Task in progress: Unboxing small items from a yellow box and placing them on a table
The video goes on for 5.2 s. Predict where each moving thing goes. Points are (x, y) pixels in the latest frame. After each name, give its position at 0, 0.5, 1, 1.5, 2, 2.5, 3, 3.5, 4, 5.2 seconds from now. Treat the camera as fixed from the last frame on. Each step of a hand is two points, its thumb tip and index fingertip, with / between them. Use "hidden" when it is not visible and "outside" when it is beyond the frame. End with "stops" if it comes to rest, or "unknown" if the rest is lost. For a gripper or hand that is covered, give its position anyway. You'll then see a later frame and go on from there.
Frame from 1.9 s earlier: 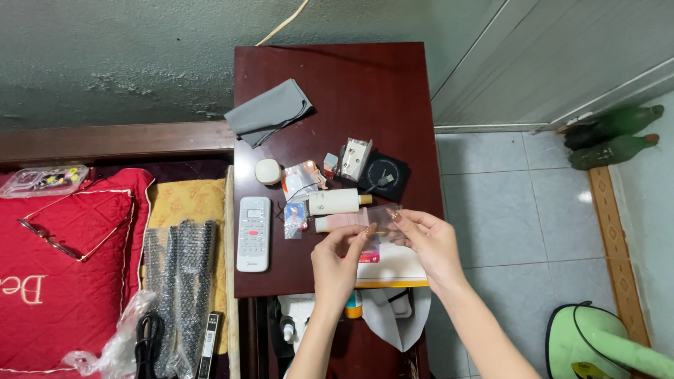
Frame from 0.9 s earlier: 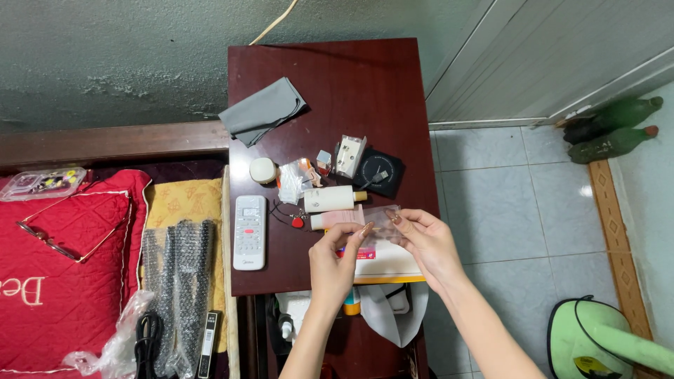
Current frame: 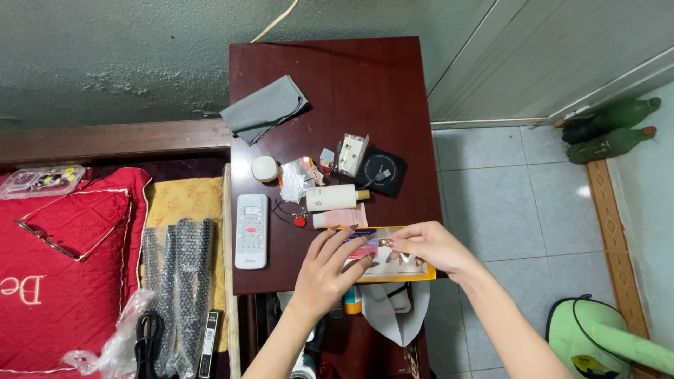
clear plastic sleeve: (369, 246) (366, 241) (370, 237) (366, 240) (365, 242) (360, 251) (355, 251) (356, 247) (356, 250) (354, 243)
left hand: (369, 257)/(366, 259) (344, 246)/(344, 220) (362, 243)/(362, 238) (357, 245)/(358, 241) (360, 251)/(358, 246) (322, 244)/(320, 235) (333, 250)/(327, 236) (333, 251)/(327, 237) (333, 250)/(328, 238) (333, 250)/(325, 244)
right hand: (389, 242)/(383, 245) (387, 239)/(386, 236) (388, 227)/(383, 225) (382, 232)/(379, 225) (383, 238)/(380, 233) (385, 248)/(385, 247) (367, 243)/(368, 241) (367, 244)/(369, 240) (369, 253)/(367, 249) (356, 258)/(373, 245)

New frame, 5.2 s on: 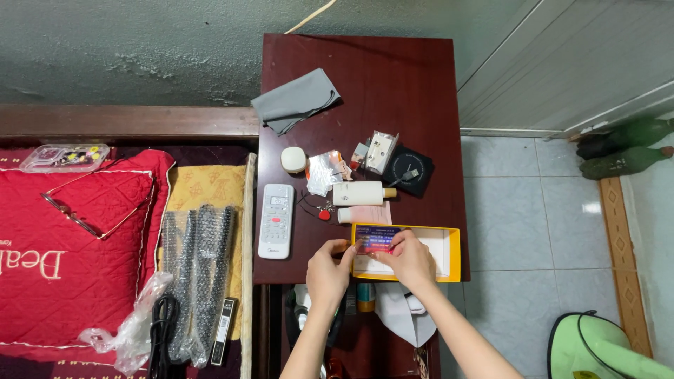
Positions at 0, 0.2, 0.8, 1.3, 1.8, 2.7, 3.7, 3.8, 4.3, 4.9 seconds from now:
small clear bag of ID photos: (326, 167) (326, 167) (326, 167) (328, 170) (333, 184) (309, 224) (357, 219) (361, 220) (376, 229) (382, 254)
loose ID photo: (318, 184) (318, 184) (318, 184) (318, 184) (330, 193) (336, 185) (358, 222) (363, 223) (375, 232) hidden
left hand: (355, 248)/(347, 242) (355, 247)/(346, 242) (318, 226)/(321, 220) (298, 220)/(304, 214) (320, 224)/(301, 193) (303, 228)/(306, 222) (339, 225)/(340, 202) (346, 222)/(349, 205) (363, 225)/(357, 225) (351, 246)/(353, 231)
right hand: (376, 258)/(392, 247) (382, 243)/(390, 250) (333, 203)/(331, 193) (334, 197)/(323, 183) (349, 202)/(333, 193) (347, 193)/(345, 173) (372, 207)/(370, 206) (375, 206)/(375, 210) (383, 221)/(391, 204) (382, 256)/(388, 256)

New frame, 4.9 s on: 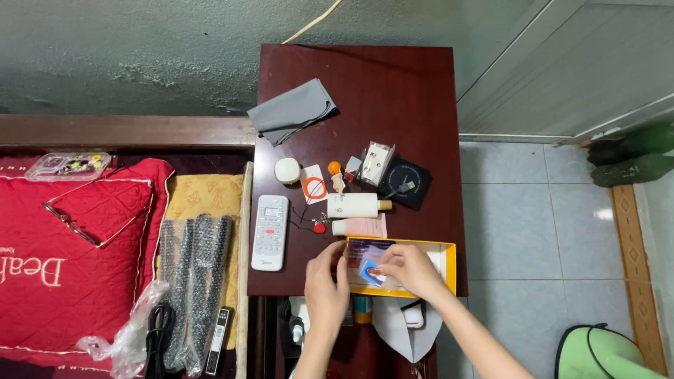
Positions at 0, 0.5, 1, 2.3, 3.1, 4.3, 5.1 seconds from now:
yellow cardboard box: (401, 267) (401, 267) (401, 267) (401, 267) (411, 269) (406, 282) (450, 261)
small clear bag of ID photos: (374, 267) (365, 272) (362, 272) (365, 276) (450, 223) stops
white remote control: (270, 233) (270, 233) (270, 233) (270, 233) (270, 233) (270, 233) (289, 227)
left hand: (341, 259)/(344, 244) (343, 260)/(341, 246) (343, 258)/(343, 248) (347, 258)/(346, 245) (348, 249)/(346, 235) (336, 245)/(322, 221) (305, 246)/(266, 217)
right hand: (375, 269)/(381, 269) (365, 267)/(367, 270) (364, 265)/(368, 269) (364, 273)/(371, 261) (392, 251)/(387, 256) (397, 253)/(396, 243) (473, 249)/(478, 251)

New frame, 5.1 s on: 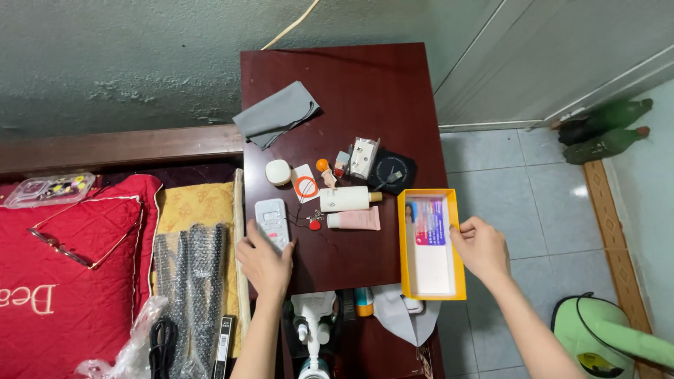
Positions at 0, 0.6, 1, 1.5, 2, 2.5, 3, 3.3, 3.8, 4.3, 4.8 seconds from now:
yellow cardboard box: (431, 244) (427, 243) (443, 222) (426, 246) stops
white remote control: (273, 228) (325, 241) (422, 252) (426, 241) (413, 242) (408, 234) (408, 241) stops
white bottle with gold cap: (348, 198) (348, 198) (348, 198) (348, 198) (348, 198) (348, 198) (348, 198) (345, 197) (342, 206) (351, 197) (440, 201)
left hand: (291, 246)/(249, 221) (353, 242)/(298, 216) (451, 273)/(404, 219) (388, 245)/(389, 230) (386, 257)/(391, 238) (405, 256)/(395, 240) (402, 256)/(389, 236) (405, 259)/(393, 237) stops
right hand: (452, 231)/(457, 233) (450, 227)/(450, 235) (426, 239)/(421, 244) (427, 232)/(434, 240) (407, 231)/(414, 243) (409, 236)/(406, 252) (407, 199)/(405, 202) (356, 208)/(359, 186) (348, 217)/(355, 195) (358, 204)/(368, 194) (444, 191)/(453, 183)

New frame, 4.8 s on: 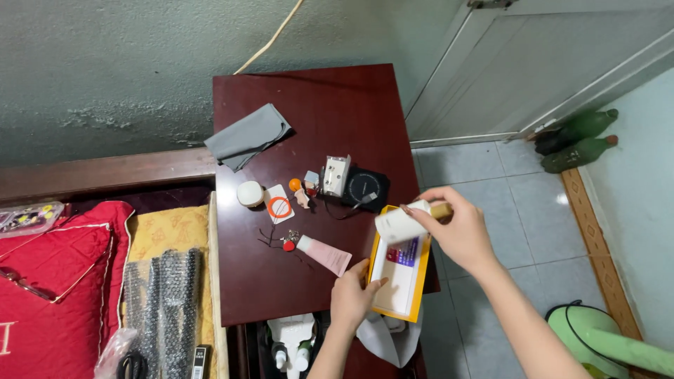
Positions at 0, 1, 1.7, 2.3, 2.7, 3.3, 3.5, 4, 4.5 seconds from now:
white bottle with gold cap: (409, 222) (393, 274) stops
pink cosmetic tube: (324, 255) (324, 255) (324, 255) (324, 255) (324, 255) (319, 249) (320, 254) (322, 251) (392, 233)
left hand: (383, 278)/(366, 258) (363, 276)/(364, 260) (367, 280)/(364, 263) (385, 292)/(363, 262) (384, 294)/(364, 265) (367, 296)/(362, 297) (365, 294)/(361, 296) (365, 294)/(364, 295) (381, 292)/(358, 272)
right hand: (412, 212)/(420, 203) (395, 250)/(393, 225) (392, 256)/(386, 230) (391, 276)/(397, 233) (396, 254)/(398, 236) (325, 270)/(330, 239) (318, 272)/(333, 249) (318, 262)/(335, 251) (378, 236)/(393, 221)

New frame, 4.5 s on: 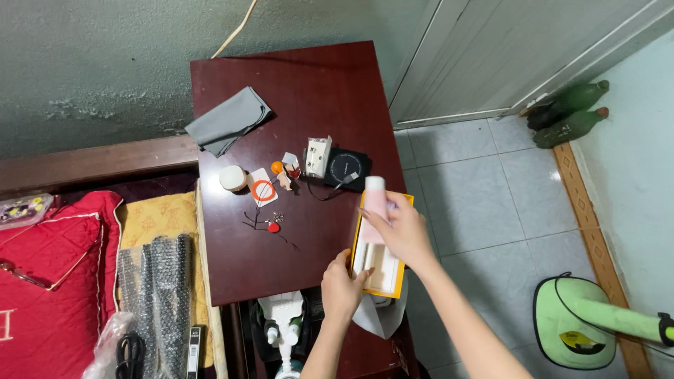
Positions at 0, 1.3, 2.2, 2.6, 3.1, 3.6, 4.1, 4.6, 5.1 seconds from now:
yellow cardboard box: (382, 246) (384, 242) (385, 241) (385, 242) (385, 243) (385, 245) (387, 247) (355, 252) (353, 248)
pink cosmetic tube: (375, 208) (388, 250) (398, 270) (389, 263) (386, 261) (380, 257) stops
left hand: (370, 268)/(348, 250) (372, 275)/(352, 251) (373, 272)/(352, 250) (376, 273)/(354, 250) (373, 274)/(353, 252) (384, 269)/(355, 234) (387, 270)/(357, 238) (374, 266)/(357, 228) (367, 262)/(358, 242)
right hand: (363, 213)/(380, 198) (377, 283)/(389, 229) (406, 251)/(403, 258) (390, 240)/(388, 233) (394, 261)/(392, 233) (400, 266)/(390, 262) (405, 263)/(406, 260) (376, 253)/(383, 240) (373, 203)/(377, 212)

